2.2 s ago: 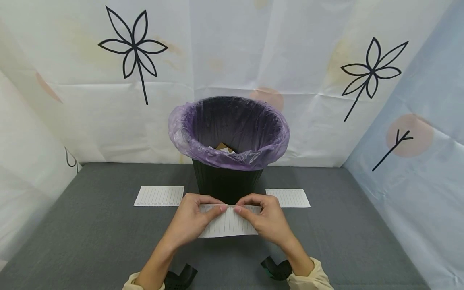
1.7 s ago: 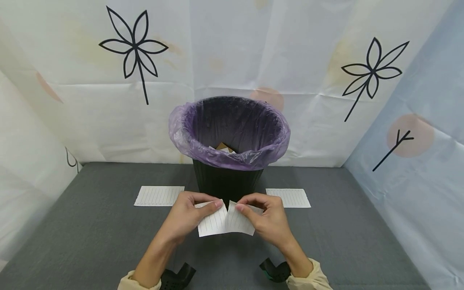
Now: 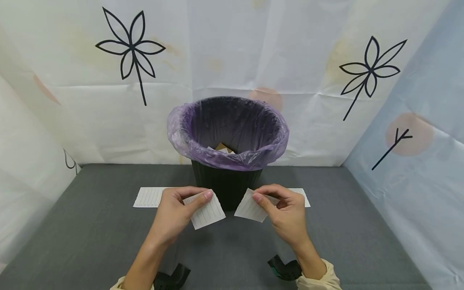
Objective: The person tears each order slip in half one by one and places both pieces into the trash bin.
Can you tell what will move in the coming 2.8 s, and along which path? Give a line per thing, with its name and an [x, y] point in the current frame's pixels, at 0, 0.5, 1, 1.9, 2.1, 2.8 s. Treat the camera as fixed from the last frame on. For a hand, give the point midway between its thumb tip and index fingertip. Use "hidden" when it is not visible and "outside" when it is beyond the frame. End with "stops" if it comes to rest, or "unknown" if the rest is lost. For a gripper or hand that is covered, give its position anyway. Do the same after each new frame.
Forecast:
white lined order slip: [206, 209] [204, 202] [196, 177] [202, 118] [203, 109] [208, 91]
half of white lined order slip: [253, 206] [266, 197] [273, 180] [267, 125] [265, 113] [250, 95]
left hand: [211, 196] [212, 187] [210, 161] [221, 103] [221, 92] [223, 76]
right hand: [254, 197] [265, 188] [269, 170] [257, 108] [254, 95] [239, 79]

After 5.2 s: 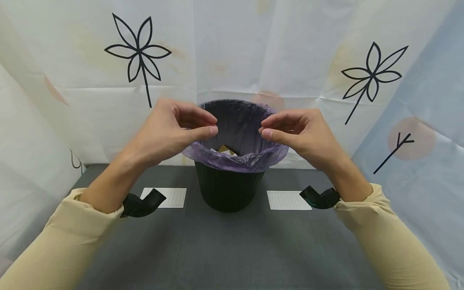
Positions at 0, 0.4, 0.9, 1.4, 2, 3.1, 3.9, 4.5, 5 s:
left hand: [214, 129] [215, 151] [219, 178] [221, 195] [222, 208] [189, 198] [148, 191] [146, 196] [147, 197]
right hand: [264, 132] [269, 157] [260, 186] [254, 201] [250, 208] [237, 216] [191, 218] [172, 201] [174, 194]

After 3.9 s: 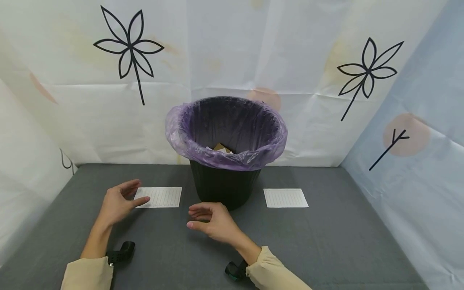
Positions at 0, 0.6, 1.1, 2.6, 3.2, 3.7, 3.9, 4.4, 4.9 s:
white lined order slip: [157, 197] [157, 197] [156, 195] [152, 199] [147, 202] [155, 203] [163, 206] [191, 206] [218, 206]
left hand: [142, 190] [140, 196] [141, 197] [142, 199] [138, 190] [144, 193] [151, 196] [178, 199] [208, 199]
right hand: [187, 218] [167, 200] [169, 194] [165, 198] [159, 196] [168, 199] [177, 201] [207, 201] [229, 201]

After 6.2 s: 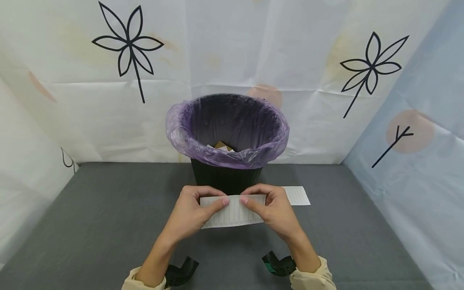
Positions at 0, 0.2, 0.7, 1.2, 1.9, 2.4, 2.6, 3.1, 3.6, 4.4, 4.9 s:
white lined order slip: [233, 211] [233, 212] [233, 212] [233, 214] [230, 217] [227, 217] [227, 217] [227, 215] [225, 209] [223, 204] [198, 200]
left hand: [227, 202] [227, 202] [229, 203] [231, 205] [229, 204] [228, 203] [227, 203] [224, 203] [218, 200] [213, 193] [204, 187]
right hand: [240, 200] [239, 201] [235, 203] [234, 204] [232, 206] [230, 206] [230, 204] [232, 201] [239, 202] [244, 198] [253, 193]

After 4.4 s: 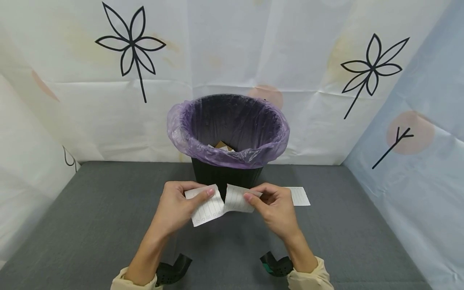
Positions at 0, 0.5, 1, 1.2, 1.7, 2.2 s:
white lined order slip: [223, 203] [199, 199] [198, 201] [195, 195] [189, 157] [199, 118]
half of white lined order slip: hidden [248, 196] [257, 196] [264, 188] [272, 158] [269, 121]
left hand: [213, 192] [205, 186] [205, 187] [202, 182] [200, 142] [213, 103]
right hand: [244, 198] [253, 192] [264, 192] [270, 184] [277, 153] [273, 114]

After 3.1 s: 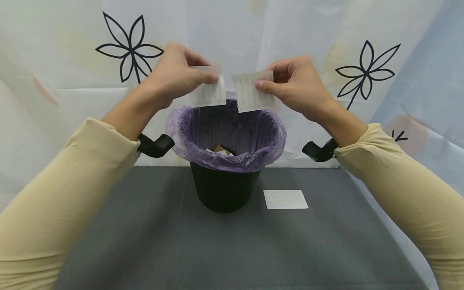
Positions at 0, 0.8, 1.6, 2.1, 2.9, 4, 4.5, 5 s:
white lined order slip: [207, 88] [215, 111] hidden hidden hidden hidden hidden hidden
half of white lined order slip: [254, 92] [247, 128] hidden hidden hidden hidden hidden hidden
left hand: [215, 73] [217, 84] [215, 95] [210, 117] [205, 148] [201, 197] [202, 204] [207, 210]
right hand: [255, 84] [247, 91] [251, 104] [257, 122] [263, 155] [263, 200] [256, 207] [258, 206]

